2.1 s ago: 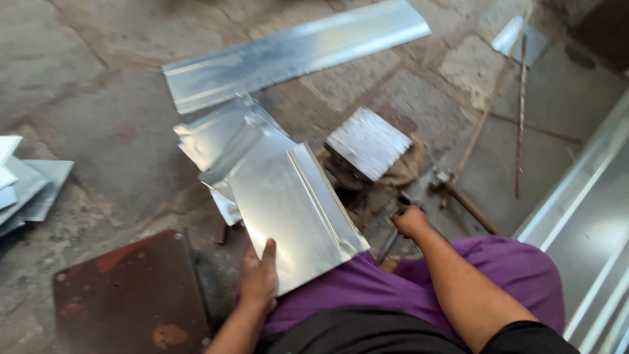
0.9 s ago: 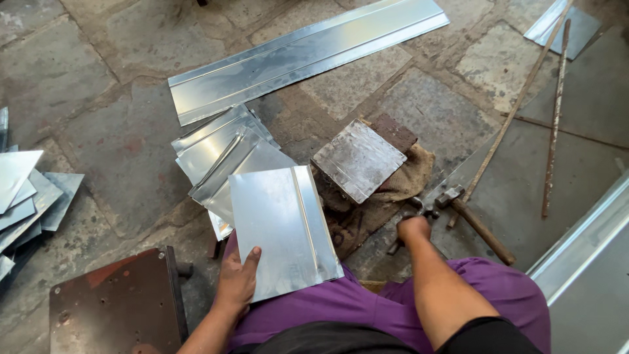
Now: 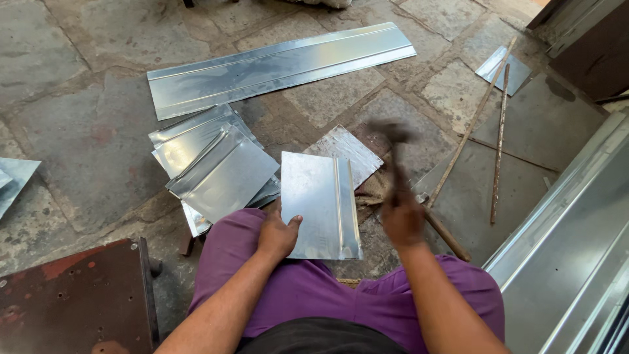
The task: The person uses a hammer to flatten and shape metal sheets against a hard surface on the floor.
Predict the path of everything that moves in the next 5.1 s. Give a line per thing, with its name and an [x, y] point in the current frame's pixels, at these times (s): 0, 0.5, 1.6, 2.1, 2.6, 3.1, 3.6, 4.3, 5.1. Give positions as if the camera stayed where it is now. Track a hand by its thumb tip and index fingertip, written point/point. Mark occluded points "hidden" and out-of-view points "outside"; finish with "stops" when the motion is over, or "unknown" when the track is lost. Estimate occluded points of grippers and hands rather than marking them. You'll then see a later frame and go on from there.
small ridged metal sheet: [318, 206] [318, 204] [316, 200] [317, 197] [317, 191] [312, 188] [311, 185] [308, 181] [307, 177]
ball-peen hammer with metal handle: [396, 172] [500, 133] [432, 131] [383, 178] [406, 183] [557, 172] [473, 104] [539, 149] [416, 192]
left hand: [299, 215]/[280, 193] [298, 215]/[275, 189] [296, 212]/[276, 189] [294, 206]/[275, 187] [294, 203]/[278, 184] [291, 198]/[273, 181] [289, 197]/[275, 179] [286, 193]/[271, 177] [283, 190]/[272, 175]
right hand: [389, 187]/[398, 160] [443, 167]/[458, 154] [422, 172]/[443, 153] [383, 196]/[391, 183] [402, 197]/[403, 192] [484, 185]/[504, 163] [442, 166]/[454, 154] [471, 178]/[471, 176] [400, 208]/[400, 211]

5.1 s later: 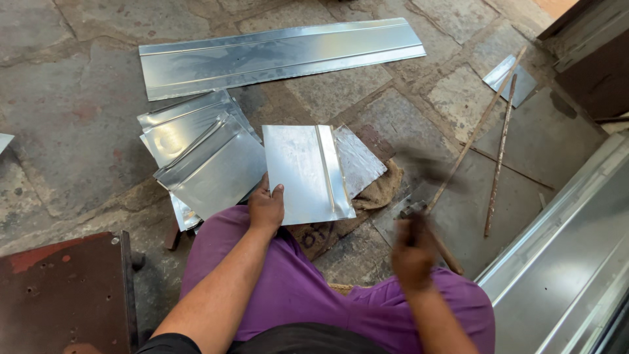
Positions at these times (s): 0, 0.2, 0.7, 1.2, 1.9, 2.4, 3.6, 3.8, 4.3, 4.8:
small ridged metal sheet: [306, 174] [301, 173] [302, 171] [299, 169] [293, 167] [291, 164] [338, 171] [306, 184] [310, 178] [293, 161]
ball-peen hammer with metal handle: [421, 202] [407, 169] [375, 208] [438, 211] [367, 218] [393, 210] [389, 237] [387, 238] [409, 221] [583, 269]
left hand: [279, 186]/[269, 169] [277, 184]/[267, 170] [276, 183]/[270, 170] [272, 182]/[268, 171] [268, 179]/[266, 175] [267, 176]/[264, 175] [279, 163]/[281, 156] [264, 166]/[261, 147] [293, 191]/[274, 187] [282, 172]/[251, 168]
right hand: [402, 217]/[401, 219] [405, 206]/[414, 189] [380, 228]/[388, 214] [416, 231]/[419, 220] [379, 232]/[386, 220] [393, 233]/[398, 216] [383, 241]/[382, 248] [383, 242]/[382, 249] [400, 238]/[399, 234] [601, 268]/[583, 251]

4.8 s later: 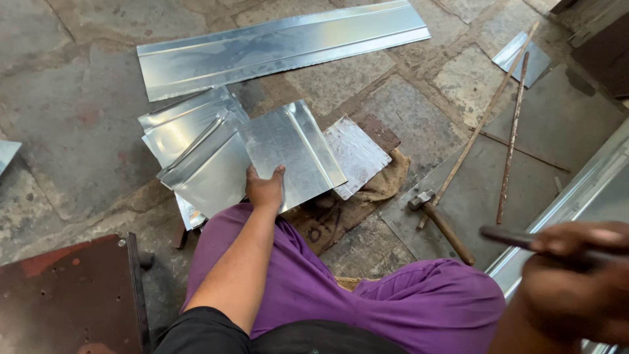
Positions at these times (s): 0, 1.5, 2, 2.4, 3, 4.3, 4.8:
small ridged metal sheet: [292, 155] [293, 156] [294, 158] [294, 159] [296, 161] [302, 165] [300, 165]
ball-peen hammer with metal handle: [585, 254] [429, 208] [516, 209] [436, 161] [449, 157] [513, 156] [426, 164]
right hand: [604, 252]/[586, 234] [408, 210]/[414, 196] [453, 211]/[471, 191] [426, 188]/[440, 171] [436, 185]/[436, 184] [476, 196]/[483, 176] [416, 193]/[425, 184]

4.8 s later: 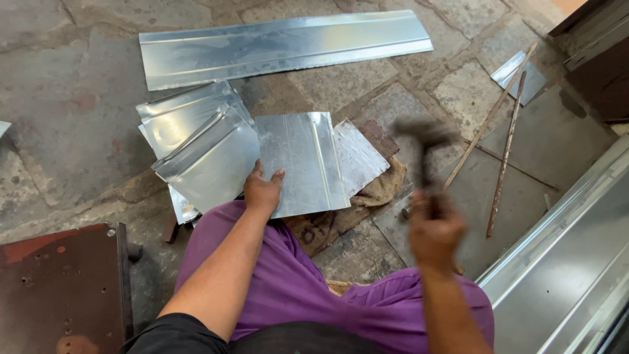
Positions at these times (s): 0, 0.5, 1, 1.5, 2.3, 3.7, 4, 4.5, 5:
small ridged metal sheet: [300, 164] [305, 167] [306, 170] [307, 173] [310, 174] [311, 183] stops
ball-peen hammer with metal handle: [428, 172] [371, 205] [433, 211] [557, 233] [384, 200] [404, 182] [559, 226] [558, 171] [444, 159]
left hand: [282, 171]/[258, 159] [284, 172]/[261, 160] [285, 175]/[264, 163] [286, 177]/[265, 164] [288, 180]/[265, 167] [288, 183]/[270, 169] stops
right hand: [417, 199]/[426, 191] [371, 216]/[383, 199] [394, 210]/[402, 197] [502, 224]/[526, 203] [387, 212]/[394, 199] [403, 198]/[417, 183] [524, 231]/[537, 202] [513, 196]/[516, 181] [434, 188]/[438, 181]

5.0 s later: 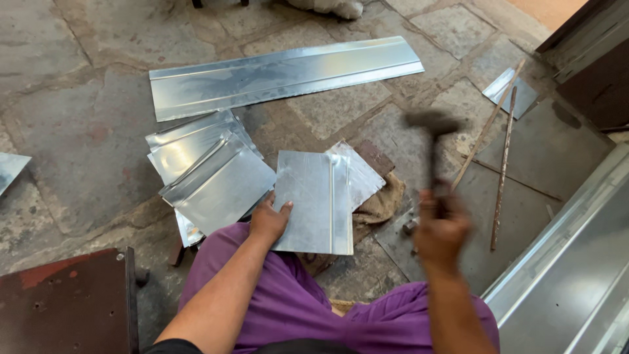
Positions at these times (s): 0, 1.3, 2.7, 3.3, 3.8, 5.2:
ball-peen hammer with metal handle: [433, 167] [458, 146] [525, 171] [510, 137] [414, 154] [380, 191]
right hand: [426, 195]/[430, 188] [438, 183]/[449, 172] [469, 195]/[476, 177] [461, 180]/[464, 170] [405, 188]/[415, 174] [376, 216]/[384, 199]

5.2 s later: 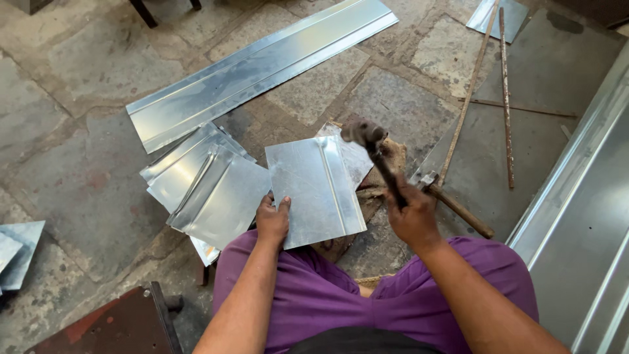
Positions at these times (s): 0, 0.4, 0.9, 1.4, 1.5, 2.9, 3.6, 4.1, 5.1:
small ridged metal sheet: [313, 191] [312, 188] [307, 186] [307, 182] [308, 180] [301, 158] [302, 159] stops
ball-peen hammer with metal handle: [382, 167] [379, 175] [370, 183] [375, 183] [377, 183] [541, 159] [539, 175] [476, 124] [367, 199]
left hand: [286, 197]/[280, 195] [285, 196]/[280, 194] [282, 195]/[277, 193] [283, 194]/[275, 190] [287, 194]/[274, 189] [293, 176]/[270, 178] [294, 175]/[271, 177] [294, 176]/[269, 179] [297, 176]/[275, 178]
right hand: [384, 193]/[388, 174] [383, 200]/[386, 182] [382, 203]/[384, 186] [383, 203]/[388, 186] [385, 208]/[389, 196] [569, 163]/[521, 163] [572, 196]/[522, 174] [478, 165]/[465, 170] [380, 209]/[380, 201]

